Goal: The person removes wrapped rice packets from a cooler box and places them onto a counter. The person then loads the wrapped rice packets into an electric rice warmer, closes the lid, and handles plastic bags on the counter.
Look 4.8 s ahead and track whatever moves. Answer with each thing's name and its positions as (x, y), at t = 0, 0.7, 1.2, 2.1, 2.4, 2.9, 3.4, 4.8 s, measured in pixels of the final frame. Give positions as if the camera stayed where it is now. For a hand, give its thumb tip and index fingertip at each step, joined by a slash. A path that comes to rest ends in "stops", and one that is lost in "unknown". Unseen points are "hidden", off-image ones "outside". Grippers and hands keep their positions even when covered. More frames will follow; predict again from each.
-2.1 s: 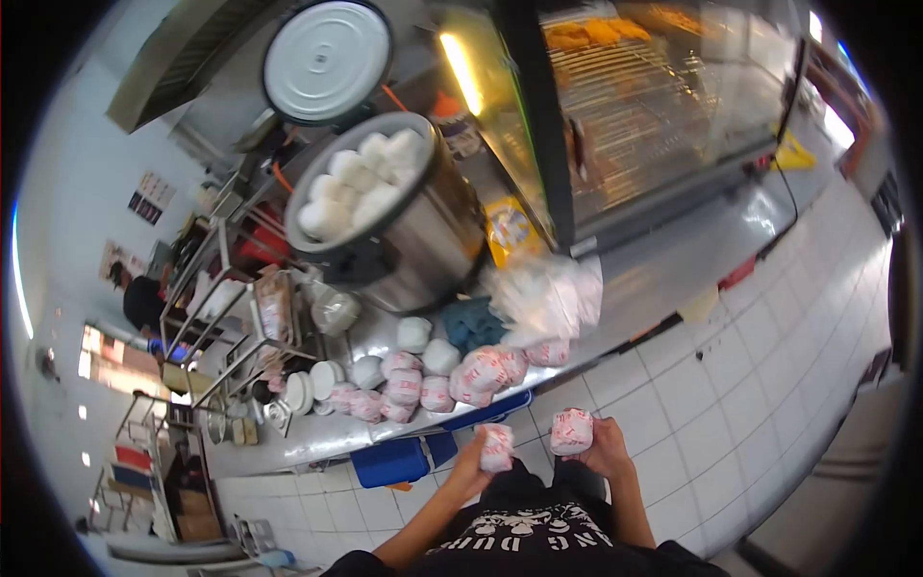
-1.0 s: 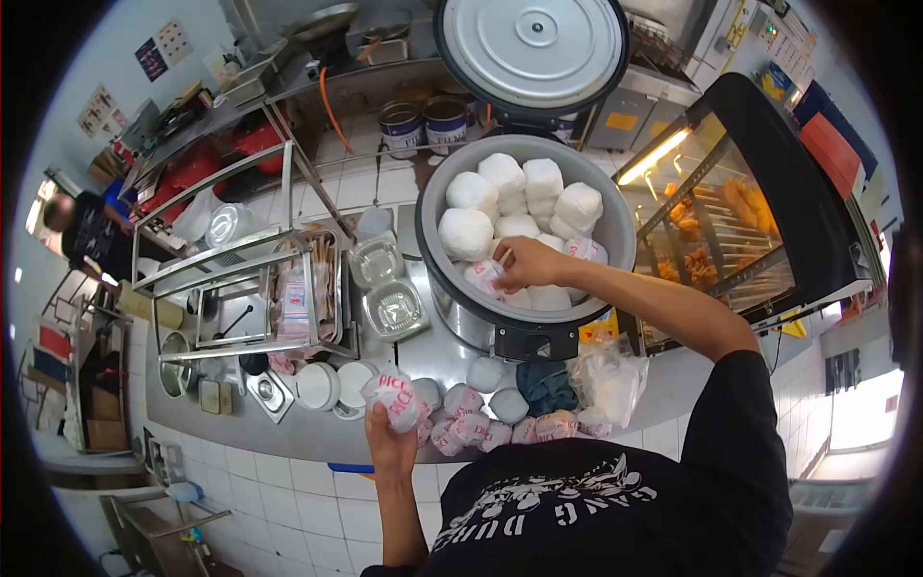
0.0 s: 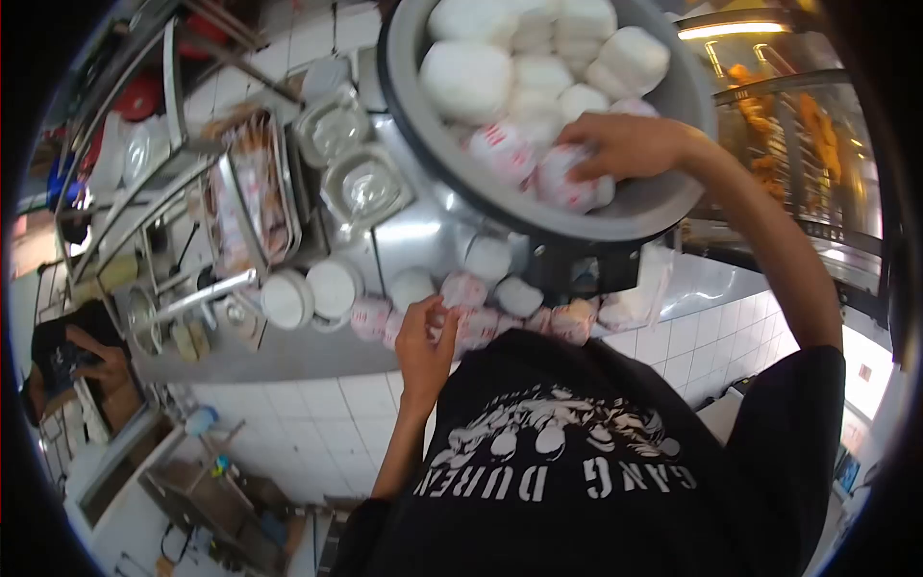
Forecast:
rice packet in red-printed wrapper: (477, 326) (482, 329) (631, 158) (619, 204) stops
rice packet in red-printed wrapper: (449, 340) (449, 340) (449, 340) (465, 344) (477, 354) (513, 134) (515, 149) (516, 148)
rice packet in red-printed wrapper: (395, 330) (395, 330) (395, 330) (395, 330) (395, 330) (409, 330) (422, 335) (587, 174)
left hand: (455, 315)/(441, 298) (497, 346)/(476, 319) (489, 334)/(459, 290) (480, 362)/(455, 331) (503, 384)/(453, 352) (420, 351)/(394, 319) (441, 349)/(409, 323) (393, 328)/(355, 306)
right hand: (578, 176)/(570, 157) (567, 428)/(533, 389) (647, 177)/(602, 123) (546, 422)/(528, 386) (466, 400)/(476, 324) (522, 122)/(535, 112) (538, 135)/(544, 104) (583, 177)/(566, 141)

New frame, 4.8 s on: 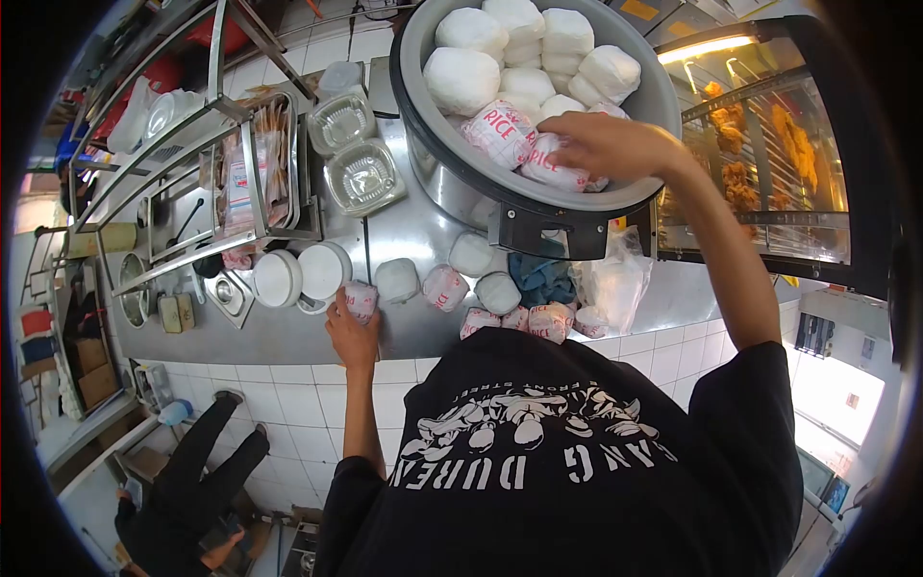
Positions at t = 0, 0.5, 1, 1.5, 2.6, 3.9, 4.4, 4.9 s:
rice packet in red-printed wrapper: (359, 300) (367, 306) (565, 180) (607, 160) stops
rice packet in red-printed wrapper: (549, 320) (549, 320) (549, 320) (549, 320) (647, 278) (631, 124) stops
rice packet in red-printed wrapper: (480, 323) (480, 323) (480, 323) (484, 317) (484, 324) (525, 98) stops
rice packet in red-printed wrapper: (444, 287) (444, 287) (444, 287) (444, 287) (444, 287) (448, 287) (475, 303) (564, 81)
left hand: (375, 314)/(341, 288) (378, 313)/(356, 293) (475, 328)/(400, 244) (484, 326)/(475, 293) (498, 337)/(476, 309) (453, 305)/(444, 270) (501, 325)/(448, 276) (455, 297)/(428, 265)
right hand: (555, 160)/(542, 133) (509, 278)/(493, 241) (581, 221)/(563, 129) (618, 149)/(583, 131) (645, 298)/(636, 203) (529, 104)/(519, 81) (499, 344)/(485, 272) (558, 74)/(558, 58)

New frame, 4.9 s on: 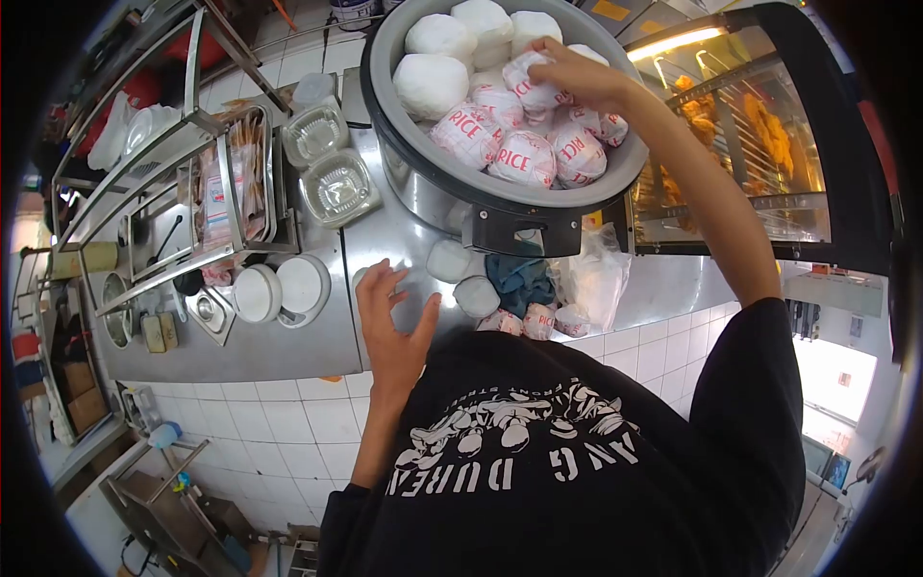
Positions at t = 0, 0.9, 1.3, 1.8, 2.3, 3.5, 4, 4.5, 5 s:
rice packet in red-printed wrapper: (534, 82) (538, 107) stops
rice packet in red-printed wrapper: (538, 320) (538, 320) (538, 320) (537, 322) (657, 121) (489, 73) (505, 73) stops
rice packet in red-printed wrapper: (500, 323) (500, 323) (511, 319) (505, 331) (498, 329) (428, 290) (399, 261) (442, 256) (450, 248)
left hand: (433, 301)/(404, 271) (394, 300)/(375, 284) (504, 329)/(510, 313) (501, 343)/(516, 319) (501, 352)/(512, 327) (457, 313)/(400, 259) (437, 272)/(357, 232) (390, 277)/(413, 233) (415, 280)/(404, 214)
right hand: (526, 75)/(527, 60) (548, 103)/(537, 83) (576, 317)/(564, 312) (532, 341)/(535, 303) (653, 184)/(620, 78) (503, 76)/(483, 56) (454, 321)/(410, 243) (494, 264)/(467, 204) (461, 295)/(464, 207)

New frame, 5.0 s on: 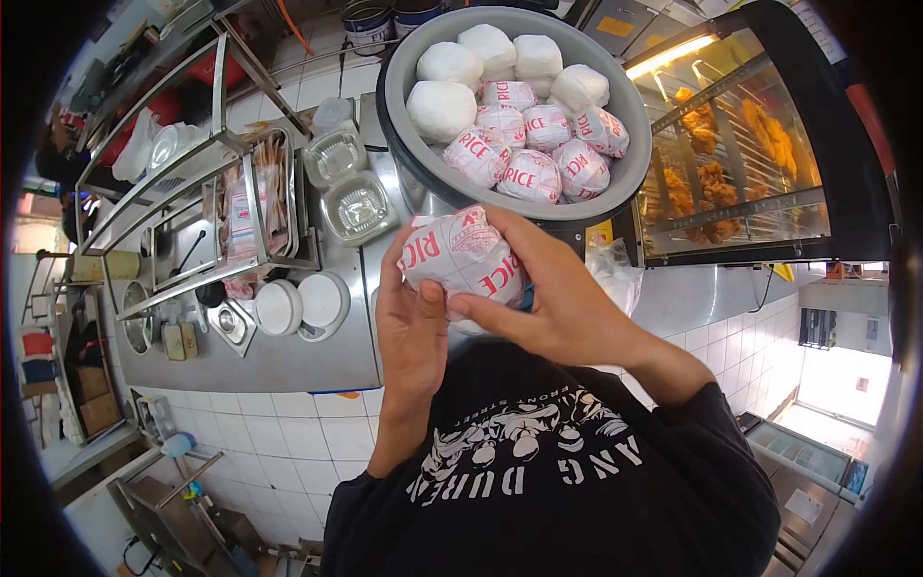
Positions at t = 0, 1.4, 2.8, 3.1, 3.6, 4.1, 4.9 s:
rice packet in red-printed wrapper: (460, 260) (506, 84) stops
rice packet in red-printed wrapper: hidden (588, 333) hidden (557, 106) stops
plain white rice packet: (491, 302) (491, 302) (441, 312) (493, 228) (504, 111) (515, 114) (573, 155)
plain white rice packet: (388, 305) (388, 305) hidden hidden (394, 299) (366, 238) (532, 130)
left hand: (426, 283)/(418, 227) (518, 344)/(525, 322) (475, 338)/(423, 272) (497, 299)/(395, 218) (412, 313)/(380, 284) (402, 268)/(361, 193) (537, 170)/(560, 117)
right hand: (467, 296)/(469, 219) (583, 353)/(601, 341) (533, 171)/(516, 102) (522, 257)/(495, 195) (515, 108)/(499, 72) (551, 98)/(517, 64) (580, 181)/(573, 119)

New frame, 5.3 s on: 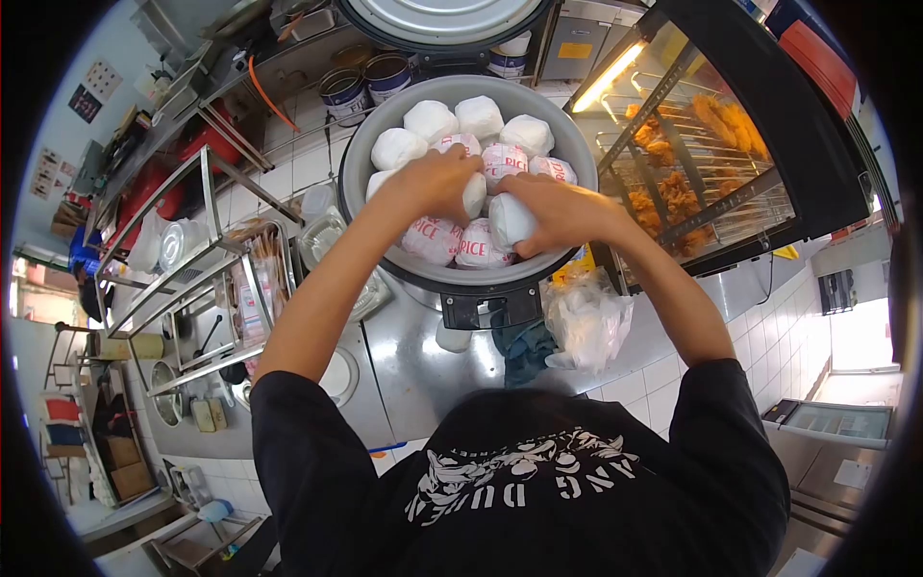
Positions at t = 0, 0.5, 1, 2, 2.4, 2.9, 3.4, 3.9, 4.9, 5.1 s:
rice packet in red-printed wrapper: (503, 162) (501, 167) (499, 174) (501, 190) (501, 190) (486, 189) stops
plain white rice packet: (512, 219) (481, 180) (452, 164) (440, 176) (457, 162) (462, 131) (472, 143) (442, 160) stops
plain white rice packet: (470, 193) (413, 165) (374, 155) (374, 155) (374, 155) (374, 155) (374, 155) (374, 155) (474, 141) (479, 146)
left hand: (461, 215)/(476, 171) (419, 193)/(412, 135) (454, 193)/(462, 145) (465, 181)/(474, 136) (445, 195)/(447, 138) (474, 148)/(446, 112) (477, 161)/(476, 139) (392, 204)/(378, 188) (374, 289)/(361, 283) (413, 317)/(402, 311)
right hand: (523, 247)/(501, 192) (483, 207)/(479, 152) (492, 185)/(483, 147) (523, 160)/(507, 142) (480, 185)/(456, 142) (502, 200)/(473, 174) (485, 155)/(487, 153) (465, 160)/(453, 150) (475, 162)/(467, 128) (484, 163)/(470, 136)

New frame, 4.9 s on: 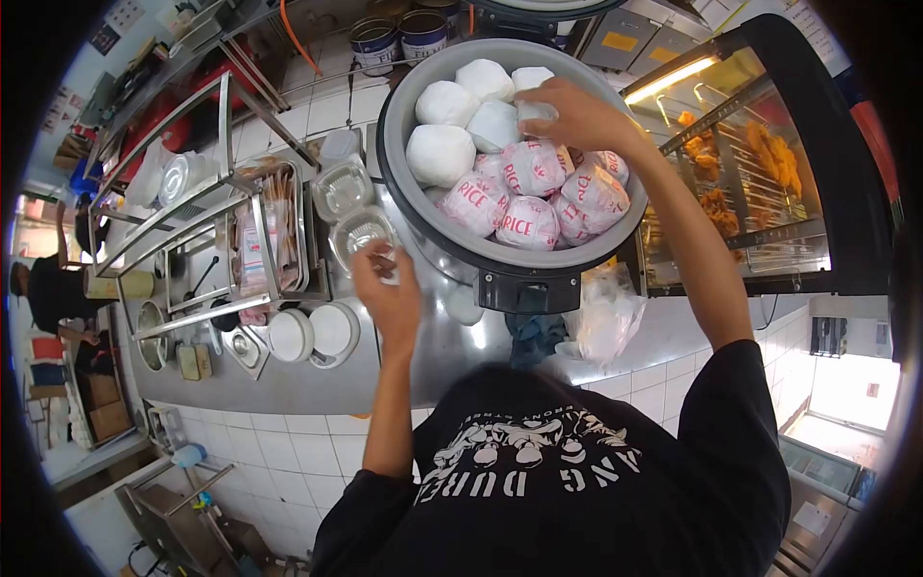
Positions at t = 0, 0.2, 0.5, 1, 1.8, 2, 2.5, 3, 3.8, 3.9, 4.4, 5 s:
plain white rice packet: (463, 304) (463, 304) (466, 303) (422, 318) (520, 153) (496, 149) (520, 122) (494, 150) (486, 161) (487, 161) (498, 159) (498, 159)
left hand: (401, 251)/(387, 243) (435, 286)/(424, 277) (476, 321)/(448, 290) (440, 327)/(412, 309) (507, 193)/(526, 129) (460, 190)/(478, 131) (485, 191)/(467, 172) (479, 204)/(456, 183) (379, 181)/(348, 157) (373, 198)/(344, 176) (372, 245)/(361, 233) (422, 319)/(421, 319)
right hand: (532, 134)/(527, 97) (539, 137)/(527, 105) (531, 131)/(517, 104) (540, 204)/(506, 181) (537, 164)/(526, 122) (510, 185)/(504, 139) (513, 138)/(523, 96) (506, 176)/(470, 143) (492, 183)/(473, 140) (494, 184)/(474, 141) unknown

